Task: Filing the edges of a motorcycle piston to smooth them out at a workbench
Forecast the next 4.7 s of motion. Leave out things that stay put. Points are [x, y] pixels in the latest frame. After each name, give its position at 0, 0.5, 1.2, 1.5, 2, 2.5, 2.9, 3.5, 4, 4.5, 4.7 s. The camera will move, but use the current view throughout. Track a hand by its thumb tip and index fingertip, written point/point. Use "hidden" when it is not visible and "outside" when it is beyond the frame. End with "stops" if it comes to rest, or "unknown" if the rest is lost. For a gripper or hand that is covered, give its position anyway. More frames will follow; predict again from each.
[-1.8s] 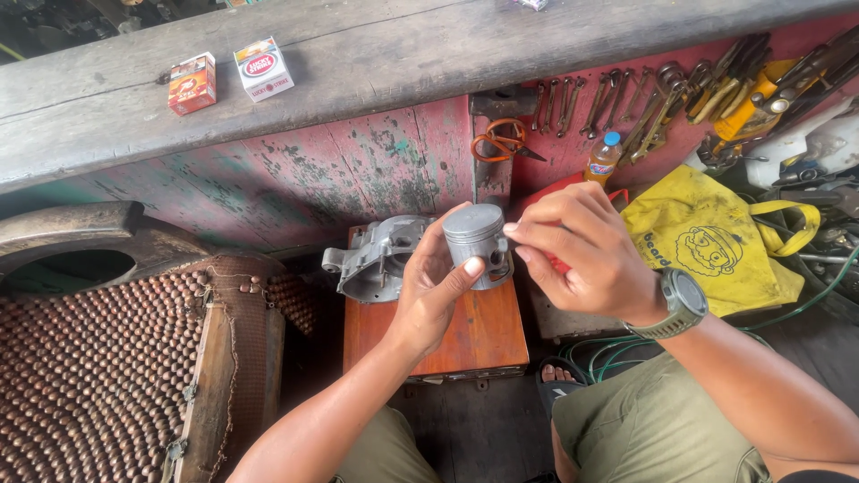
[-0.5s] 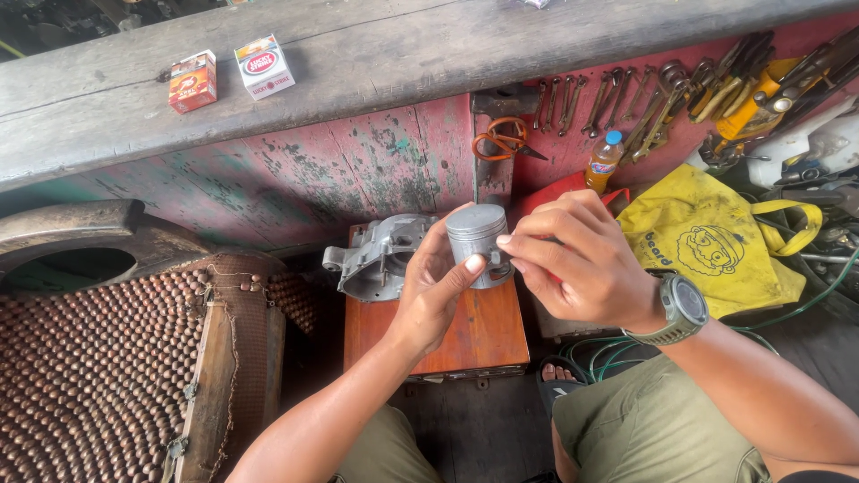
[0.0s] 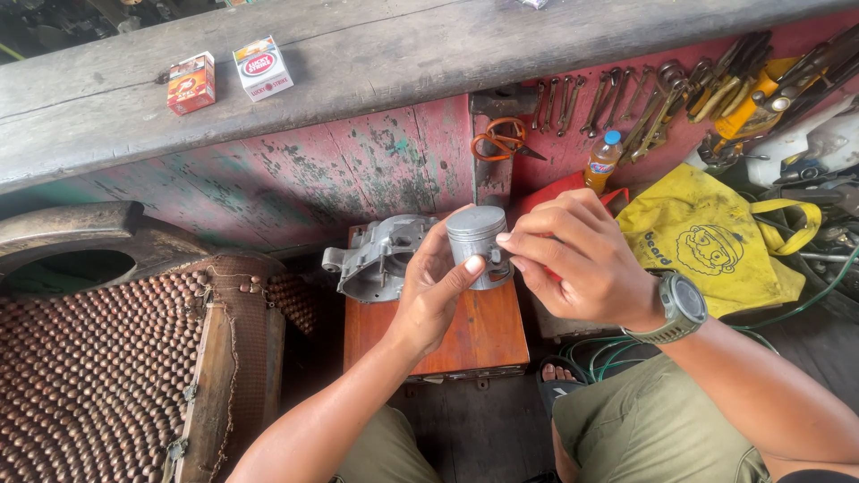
thin flat metal file: [497, 255] [498, 253] [512, 233] [508, 243] [507, 243] [508, 246] [505, 248] [508, 239] [512, 234] [511, 235] [507, 243]
left hand: [479, 260]/[469, 206] [481, 261]/[471, 209] [480, 261]/[470, 207] [480, 260]/[470, 207] [478, 261]/[468, 206] [467, 266]/[476, 211] [460, 267]/[480, 213] [478, 264]/[480, 209] [485, 261]/[475, 211] [489, 262]/[475, 209] [492, 263]/[476, 208]
right hand: [515, 251]/[506, 246] [517, 251]/[505, 244] [526, 226]/[517, 220] [524, 236]/[512, 230] [523, 237]/[512, 232] [520, 239]/[508, 234] [518, 243]/[507, 236] [520, 233]/[509, 226] [524, 230]/[515, 223] [524, 229]/[515, 224] [524, 237]/[512, 231]

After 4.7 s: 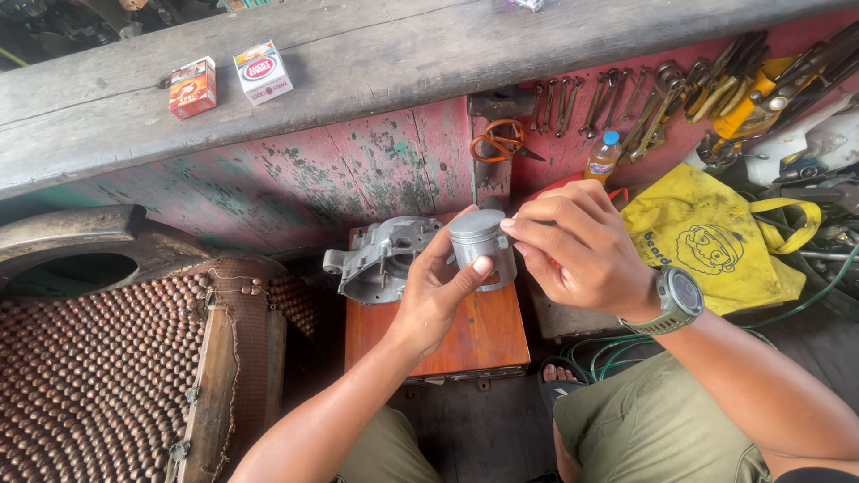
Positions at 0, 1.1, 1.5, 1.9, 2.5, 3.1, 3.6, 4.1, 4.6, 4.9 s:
thin flat metal file: [505, 241] [511, 231] [513, 231] [514, 231] [512, 239] [516, 229] stops
left hand: [490, 262]/[475, 208] [486, 266]/[479, 212] [483, 266]/[479, 211] [478, 268]/[478, 213] [479, 271]/[481, 213] [473, 271]/[480, 215] [473, 272]/[482, 215] [474, 272]/[471, 216] [474, 263]/[486, 214] [474, 262]/[480, 212]
right hand: [521, 235]/[509, 230] [523, 230]/[515, 221] [523, 228]/[515, 219] [525, 230]/[515, 218] [523, 237]/[515, 225] [524, 229]/[517, 215] stops

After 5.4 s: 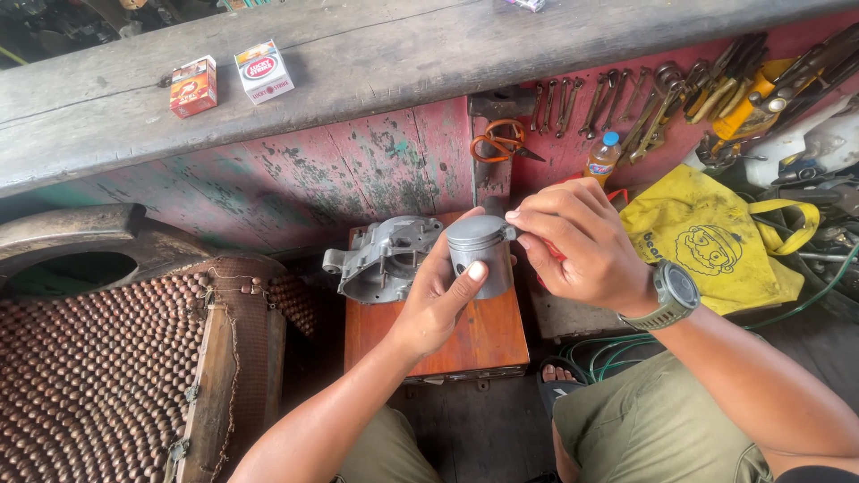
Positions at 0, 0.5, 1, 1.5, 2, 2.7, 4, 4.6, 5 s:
left hand: [475, 264]/[475, 212] [478, 268]/[485, 215] [478, 270]/[495, 217] [474, 273]/[498, 218] [470, 269]/[496, 215] [470, 269]/[498, 216] [468, 268]/[483, 216] [463, 261]/[486, 210] [462, 264]/[488, 209]

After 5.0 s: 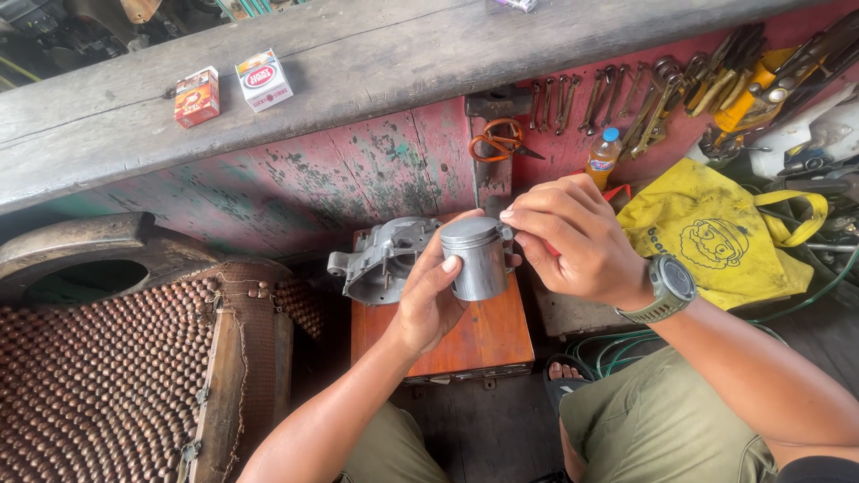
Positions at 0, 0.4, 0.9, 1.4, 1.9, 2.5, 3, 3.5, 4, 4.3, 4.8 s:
left hand: [457, 261]/[483, 207] [454, 261]/[482, 208] [457, 263]/[487, 210] [453, 259]/[485, 205] [468, 273]/[481, 211] [489, 274]/[477, 208] [483, 272]/[470, 216] stops

